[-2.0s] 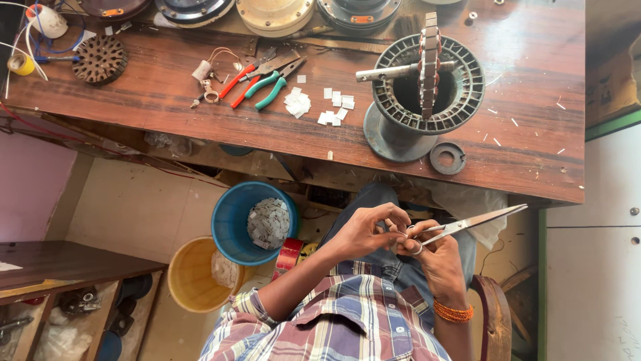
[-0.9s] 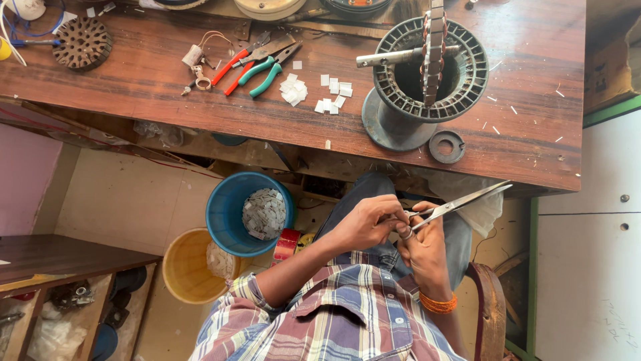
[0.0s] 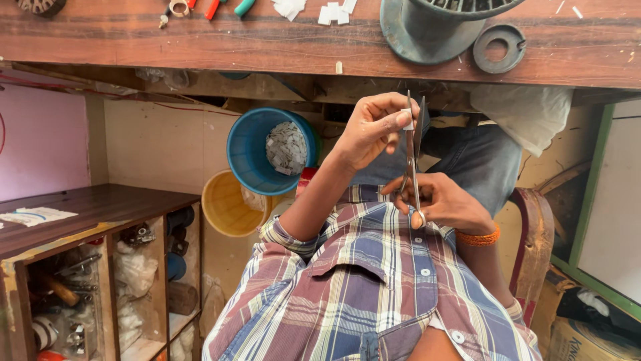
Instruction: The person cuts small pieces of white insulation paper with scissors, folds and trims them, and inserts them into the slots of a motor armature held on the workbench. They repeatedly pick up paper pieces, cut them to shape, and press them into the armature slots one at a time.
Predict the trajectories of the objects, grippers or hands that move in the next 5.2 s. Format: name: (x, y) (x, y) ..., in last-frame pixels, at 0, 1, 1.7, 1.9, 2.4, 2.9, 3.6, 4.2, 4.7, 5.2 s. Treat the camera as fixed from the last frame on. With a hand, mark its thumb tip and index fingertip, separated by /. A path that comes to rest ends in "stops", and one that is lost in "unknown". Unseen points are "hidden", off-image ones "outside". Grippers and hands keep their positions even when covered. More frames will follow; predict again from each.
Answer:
steel scissors: (413, 160) (406, 156) (405, 173) (406, 174) (449, 154) (589, 20) (591, 25) stops
small white insulation paper piece: (408, 118) (398, 114) (388, 138) (388, 139) (394, 119) (393, 115) (417, 137) (408, 153) (412, 138) (413, 138)
left hand: (405, 116)/(415, 111) (396, 112)/(403, 108) (383, 131)/(389, 129) (383, 133)/(388, 131) (387, 114)/(388, 116) (393, 117)/(387, 86) (413, 140)/(413, 132) (407, 154)/(405, 148) (409, 142)/(407, 135) (409, 139)/(406, 130)
right hand: (408, 228)/(385, 196) (403, 218)/(389, 195) (419, 229)/(408, 209) (421, 230)/(410, 212) (446, 207)/(436, 196) (585, 52)/(582, 40) (420, 141)/(424, 136) (412, 154)/(414, 148) (418, 138)/(419, 129) (422, 136)/(422, 128)

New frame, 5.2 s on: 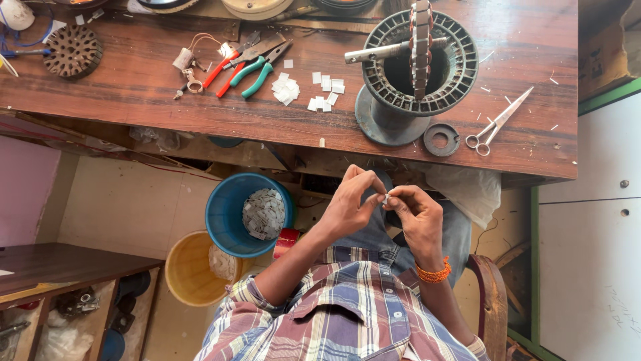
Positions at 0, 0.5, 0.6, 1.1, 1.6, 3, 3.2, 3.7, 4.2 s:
copper-wound motor armature with shaft: (421, 46) (421, 46) (421, 46) (421, 46) (421, 46) (421, 46) (421, 76) (424, 60) (410, 35)
small white insulation paper piece: (385, 200) (381, 199) (381, 200) (392, 197) hidden (460, 138) (440, 99) (433, 67) (426, 32)
left hand: (382, 199)/(379, 192) (378, 199)/(374, 198) (378, 198)/(375, 196) (387, 213)/(391, 201) (401, 190)/(389, 182) (427, 116)/(394, 76) (443, 105)/(402, 58) (428, 86)/(414, 37) (423, 82)/(399, 13)
right hand: (392, 199)/(392, 193) (386, 198)/(388, 192) (385, 199)/(387, 194) (392, 194)/(390, 194) (395, 180)/(397, 181) (464, 143)/(469, 148) (444, 102)/(453, 103) (443, 44)/(452, 41) (430, 43)/(437, 33)

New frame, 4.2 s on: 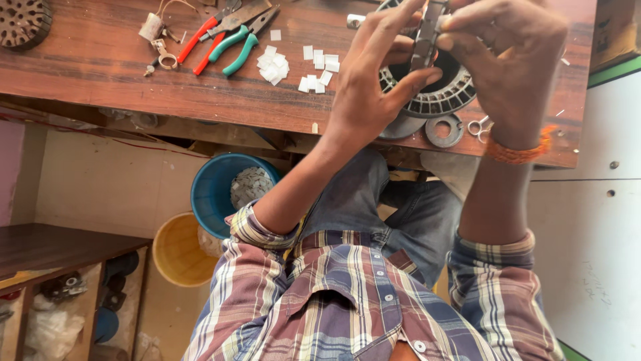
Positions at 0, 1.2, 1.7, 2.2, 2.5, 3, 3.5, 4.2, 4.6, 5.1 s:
copper-wound motor armature with shaft: (429, 32) outside outside outside outside outside (460, 8) (455, 10) (452, 24) (452, 24)
left hand: (435, 76)/(415, 2) (402, 40)/outside (398, 39)/outside (397, 30)/outside (401, 36)/outside (404, 40)/outside (421, 54)/(417, 9) (421, 63)/outside (342, 82)/(315, 35) (302, 102)/(293, 84)
right hand: (445, 36)/(454, 25) outside outside outside outside (457, 12)/outside (467, 16)/outside (457, 47)/(440, 1) (444, 131)/(446, 92) (433, 184)/(421, 178)

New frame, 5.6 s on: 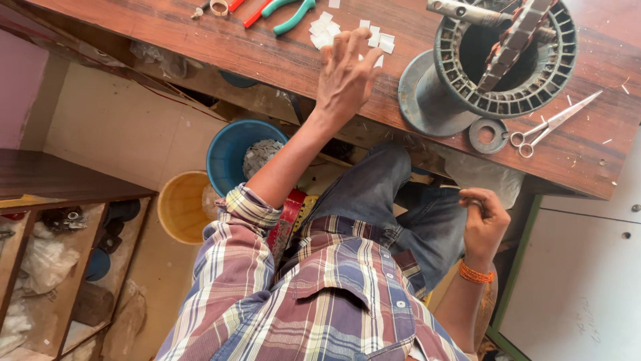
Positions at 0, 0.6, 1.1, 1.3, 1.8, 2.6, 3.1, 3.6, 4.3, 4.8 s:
small white insulation paper piece: hidden hidden (377, 170) (362, 177) hidden hidden hidden (428, 178) (421, 182) (408, 186)
left hand: (382, 66)/(377, 52) (394, 130)/(407, 116) (364, 159)/(362, 153) (340, 163)/(341, 160) (335, 149)/(338, 143) (415, 170)/(413, 163) (420, 187)/(425, 173) (436, 188)/(440, 174) (435, 192)/(441, 181) (419, 183)/(421, 174)
right hand: (471, 200)/(464, 192) (465, 194)/(458, 188) (374, 160)/(371, 153) (347, 166)/(347, 162) (342, 151)/(343, 148) (415, 167)/(420, 169) (457, 176)/(453, 168) (441, 191)/(449, 180) (441, 194)/(448, 186) (435, 201)/(439, 192)

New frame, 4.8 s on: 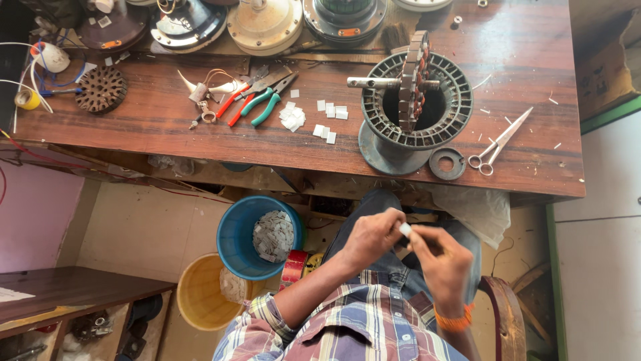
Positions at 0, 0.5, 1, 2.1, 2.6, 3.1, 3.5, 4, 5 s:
small white insulation paper piece: (405, 230) (434, 237) (423, 230) (434, 246) (427, 240) (432, 239) (433, 239) (434, 240) (405, 254)
left hand: (400, 222)/(399, 214) (418, 235)/(429, 229) (417, 226)/(417, 221) (424, 249)/(431, 239) (422, 238)/(423, 233) (427, 240)/(424, 236) (425, 241)/(430, 231) (429, 241)/(426, 231) (403, 252)/(399, 246)
right hand: (417, 235)/(418, 226) (443, 229)/(433, 222) (426, 235)/(428, 224) (434, 243)/(442, 246) (430, 240)/(436, 239) (431, 234)/(437, 236) (437, 232)/(439, 235) (442, 240)/(439, 233) (408, 246)/(407, 245)

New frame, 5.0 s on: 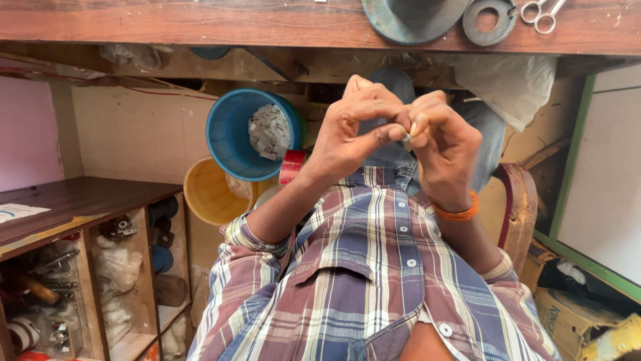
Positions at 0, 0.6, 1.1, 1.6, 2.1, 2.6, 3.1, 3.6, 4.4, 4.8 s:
small white insulation paper piece: (408, 138) (397, 103) (413, 74) (433, 104) hidden hidden hidden hidden hidden hidden
left hand: (405, 136)/(401, 129) (390, 103)/(395, 100) (406, 79)/(404, 75) (423, 108)/(423, 97) (414, 346)/(450, 336) (454, 336)/(426, 318) (485, 293)/(468, 280) (461, 182)/(481, 164) (367, 325)/(374, 247) (257, 312)/(324, 251)
right hand: (412, 129)/(412, 126) (408, 97)/(404, 92) (437, 99)/(420, 79) (436, 98)/(444, 92) (443, 92)/(432, 91) (478, 87)/(463, 82) (495, 74)/(478, 70) (469, 144)/(485, 138) (524, 342)/(559, 352) (525, 341)/(522, 349)

